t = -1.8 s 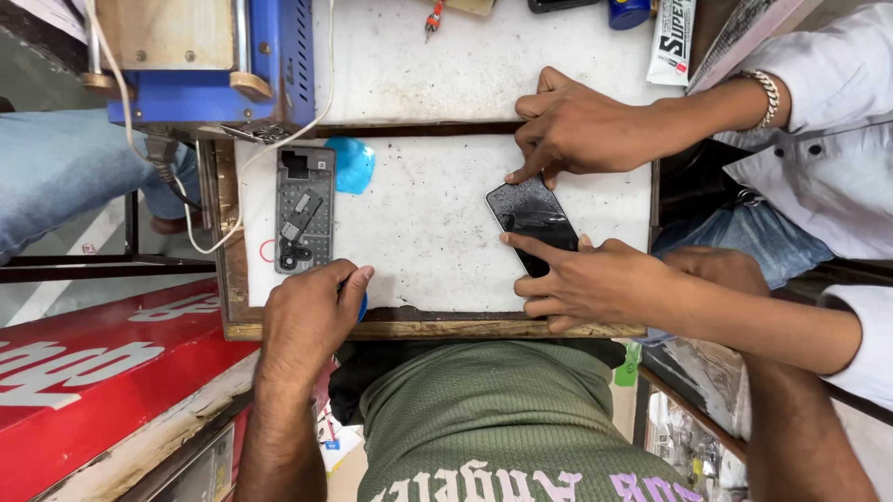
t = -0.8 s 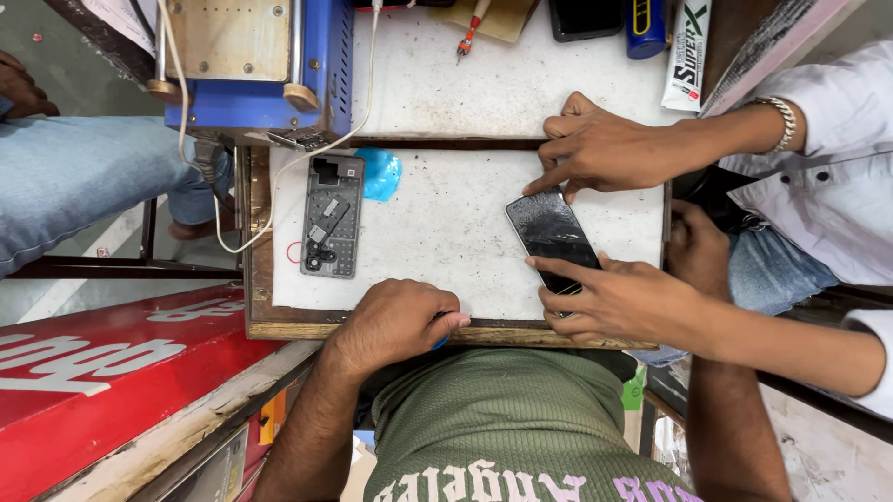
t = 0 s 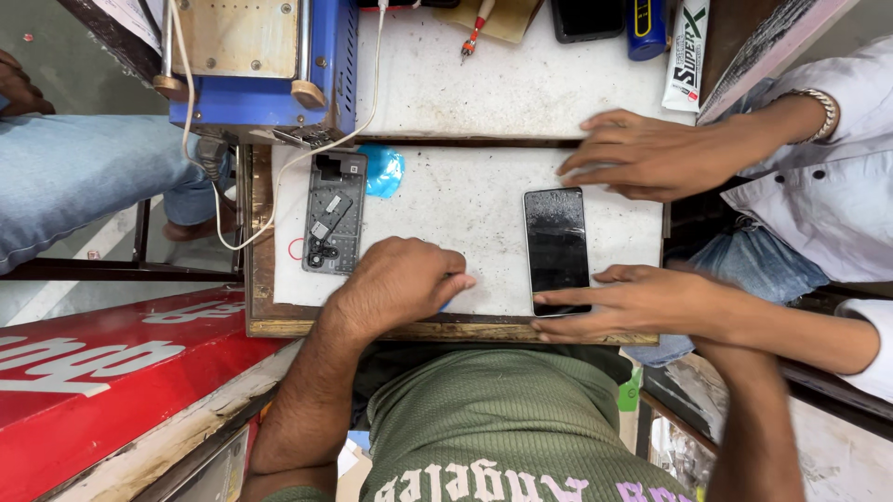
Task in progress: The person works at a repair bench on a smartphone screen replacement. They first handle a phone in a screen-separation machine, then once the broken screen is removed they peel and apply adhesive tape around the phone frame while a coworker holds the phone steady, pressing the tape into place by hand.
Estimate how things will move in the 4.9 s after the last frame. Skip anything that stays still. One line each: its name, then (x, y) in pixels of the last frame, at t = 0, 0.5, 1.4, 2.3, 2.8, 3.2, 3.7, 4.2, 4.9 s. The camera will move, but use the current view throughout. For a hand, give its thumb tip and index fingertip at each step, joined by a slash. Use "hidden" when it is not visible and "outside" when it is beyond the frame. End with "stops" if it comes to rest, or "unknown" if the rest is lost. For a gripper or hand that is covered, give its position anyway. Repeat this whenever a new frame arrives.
small blue spool with yellow label: (444, 301) (493, 362) (505, 230) (464, 194) (463, 194) (466, 194) (441, 206) (387, 232) (422, 234)
left hand: (471, 285)/(455, 284) (518, 352)/(522, 345) (512, 223)/(520, 205) (484, 207)/(483, 188) (479, 209)/(484, 191) (491, 214)/(489, 186) (448, 192)/(457, 171) (401, 216)/(412, 209) (425, 222)/(436, 201)
right hand: (640, 321)/(606, 297) (546, 357)/(526, 327) (589, 293)/(564, 313) (570, 180)/(591, 175) (571, 184)/(594, 183) (588, 195)/(609, 198) (614, 215)/(633, 219) (593, 205)/(609, 200) (536, 294)/(483, 284)

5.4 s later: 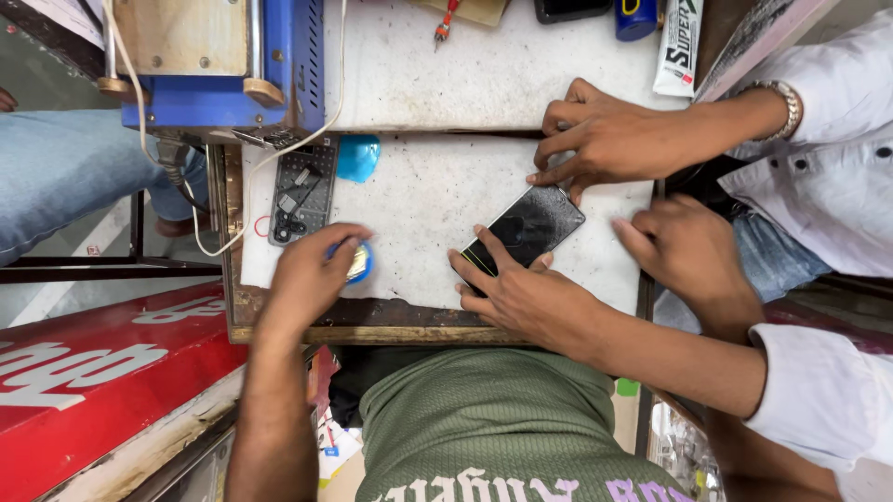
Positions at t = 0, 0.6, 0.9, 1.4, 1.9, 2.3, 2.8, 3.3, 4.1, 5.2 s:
small blue spool with yellow label: (354, 261) (334, 292) (430, 227) (332, 282) (349, 290) (363, 297) (401, 272) (403, 270) (439, 278) (474, 267)
left hand: (358, 240)/(367, 228) (356, 258)/(349, 263) (443, 213)/(431, 216) (345, 254)/(337, 258) (445, 214)/(430, 224) (370, 266)/(359, 273) (418, 253)/(408, 254) (418, 253)/(413, 249) (454, 268)/(454, 257) (484, 274)/(495, 215)
right hand: (524, 287)/(479, 276) (534, 282)/(479, 284) (534, 286)/(485, 280) (532, 286)/(494, 281) (541, 280)/(491, 281) (538, 274)/(483, 284) (544, 272)/(469, 284) (565, 265)/(500, 269) (700, 219)/(708, 202) (669, 216)/(652, 232)

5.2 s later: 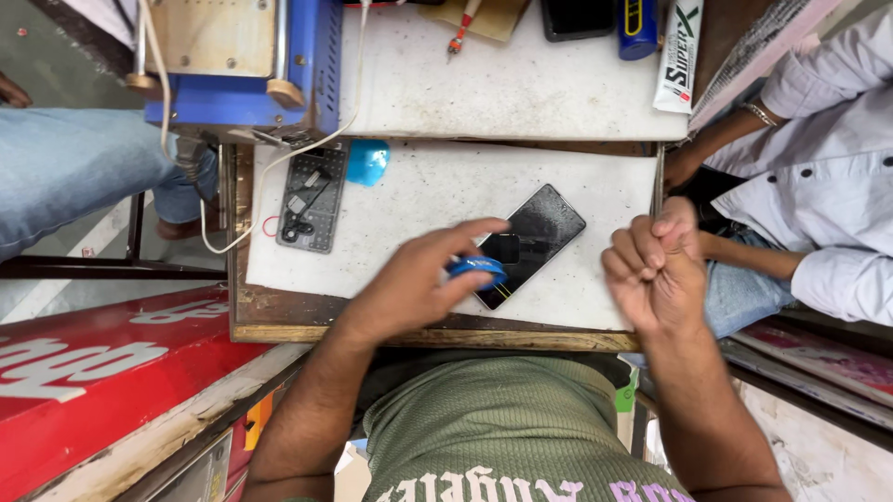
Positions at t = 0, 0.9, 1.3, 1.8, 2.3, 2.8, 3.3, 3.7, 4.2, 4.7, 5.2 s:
small blue spool with yellow label: (477, 272) (450, 200) (476, 181) (475, 180) (473, 182) (449, 172) (430, 189) (425, 209) (421, 204) (411, 225) (366, 229)
left hand: (487, 279)/(499, 222) (478, 212)/(470, 190) (490, 203)/(505, 181) (487, 206)/(503, 183) (487, 207)/(503, 186) (453, 209)/(471, 176) (445, 221)/(451, 177) (437, 216)/(433, 181) (425, 192)/(433, 179) (417, 210)/(426, 198) (378, 213)/(385, 202)
right hand: (668, 227)/(651, 242) (578, 187)/(610, 195) (588, 182)/(631, 204) (588, 180)/(623, 205) (589, 186)/(622, 207) (592, 203)/(628, 229) (612, 234)/(602, 222) (568, 269)/(478, 318) (553, 275)/(462, 296) (549, 268)/(456, 292) (552, 265)/(454, 289)

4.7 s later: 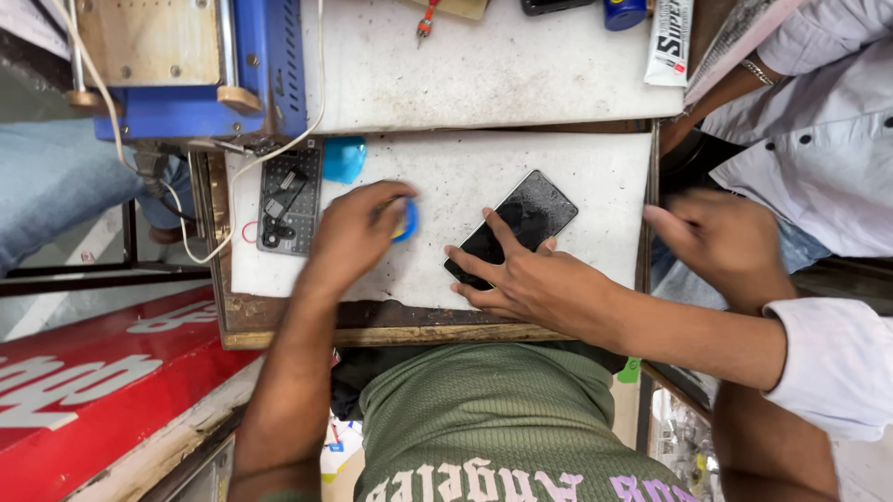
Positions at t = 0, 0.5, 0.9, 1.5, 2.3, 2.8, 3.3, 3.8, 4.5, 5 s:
small blue spool with yellow label: (400, 219) (354, 226) (343, 233) (385, 217) (443, 196) (317, 245) (437, 209) (386, 235) (370, 217) (447, 215)
left hand: (404, 204)/(413, 190) (364, 209)/(372, 197) (357, 209)/(353, 209) (437, 199)/(422, 206) (458, 196)/(441, 201) (330, 226)/(316, 228) (452, 200)/(443, 196) (388, 227)/(398, 214) (381, 233)/(405, 211) (449, 229)/(470, 214)
right hand: (544, 256)/(450, 286) (547, 253)/(448, 283) (547, 250)/(447, 285) (552, 257)/(457, 290) (553, 261)/(460, 288) (554, 259)/(458, 291) (531, 287)/(456, 286) (543, 281)/(471, 289) (544, 280)/(467, 297) (543, 287)/(478, 299)

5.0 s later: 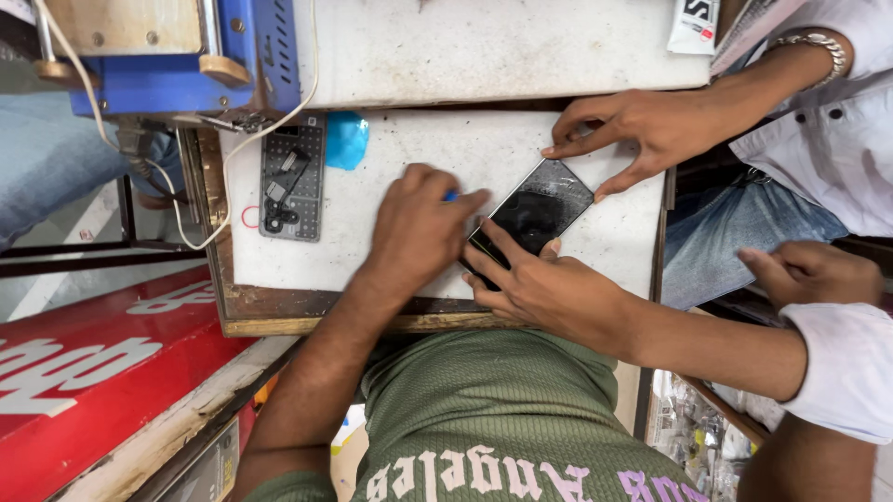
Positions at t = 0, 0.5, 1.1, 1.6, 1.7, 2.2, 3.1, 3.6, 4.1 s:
small blue spool with yellow label: (451, 197) (340, 263) (388, 224) hidden hidden hidden hidden (469, 262) (482, 270)
left hand: (454, 211)/(475, 195) (354, 275)/(376, 255) (407, 234)/(418, 227) (420, 238)/(429, 218) (431, 242)/(439, 222) (456, 262)/(458, 236) (498, 266)/(500, 249) (471, 276)/(484, 244) (490, 278)/(510, 235)
right hand: (550, 271)/(483, 283) (553, 265)/(474, 283) (545, 267)/(474, 280) (553, 257)/(478, 278) (555, 248)/(478, 272) (563, 233)/(481, 270) (544, 236)/(554, 180) (517, 250)/(511, 179) (522, 261)/(516, 271)

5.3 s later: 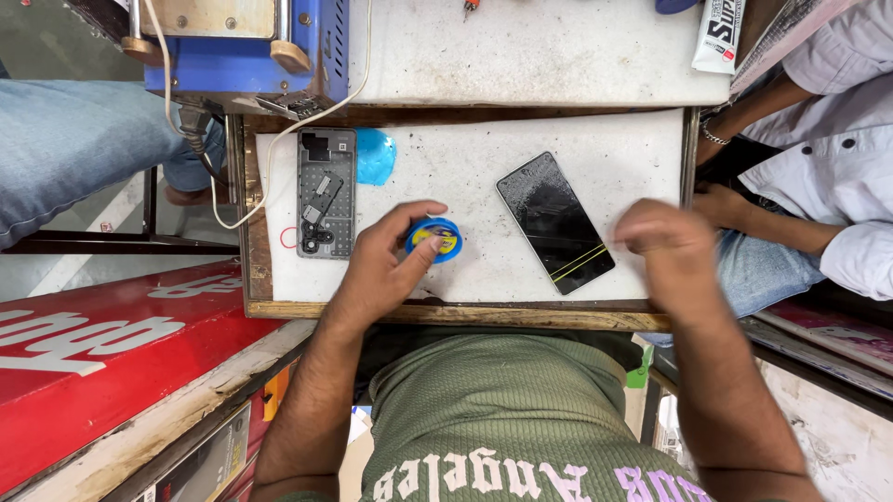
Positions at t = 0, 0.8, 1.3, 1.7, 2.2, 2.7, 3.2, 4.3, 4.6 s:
small blue spool with yellow label: (434, 240) (438, 221) (442, 186) (441, 169) (449, 176) (428, 182) (414, 185) (394, 202) (433, 223)
left hand: (444, 244)/(446, 210) (441, 216)/(440, 182) (470, 194)/(459, 176) (461, 188)/(473, 171) (472, 198)/(478, 176) (439, 212)/(444, 172) (430, 211)/(438, 174) (416, 231)/(421, 195) (450, 232)/(445, 195)
right hand: (622, 227)/(608, 234) (691, 191)/(655, 191) (579, 157)/(588, 150) (583, 155)/(600, 153) (597, 175)/(608, 172) (612, 194)/(615, 187) (594, 228)/(595, 216) (573, 240)/(567, 221) (613, 249)/(569, 252)

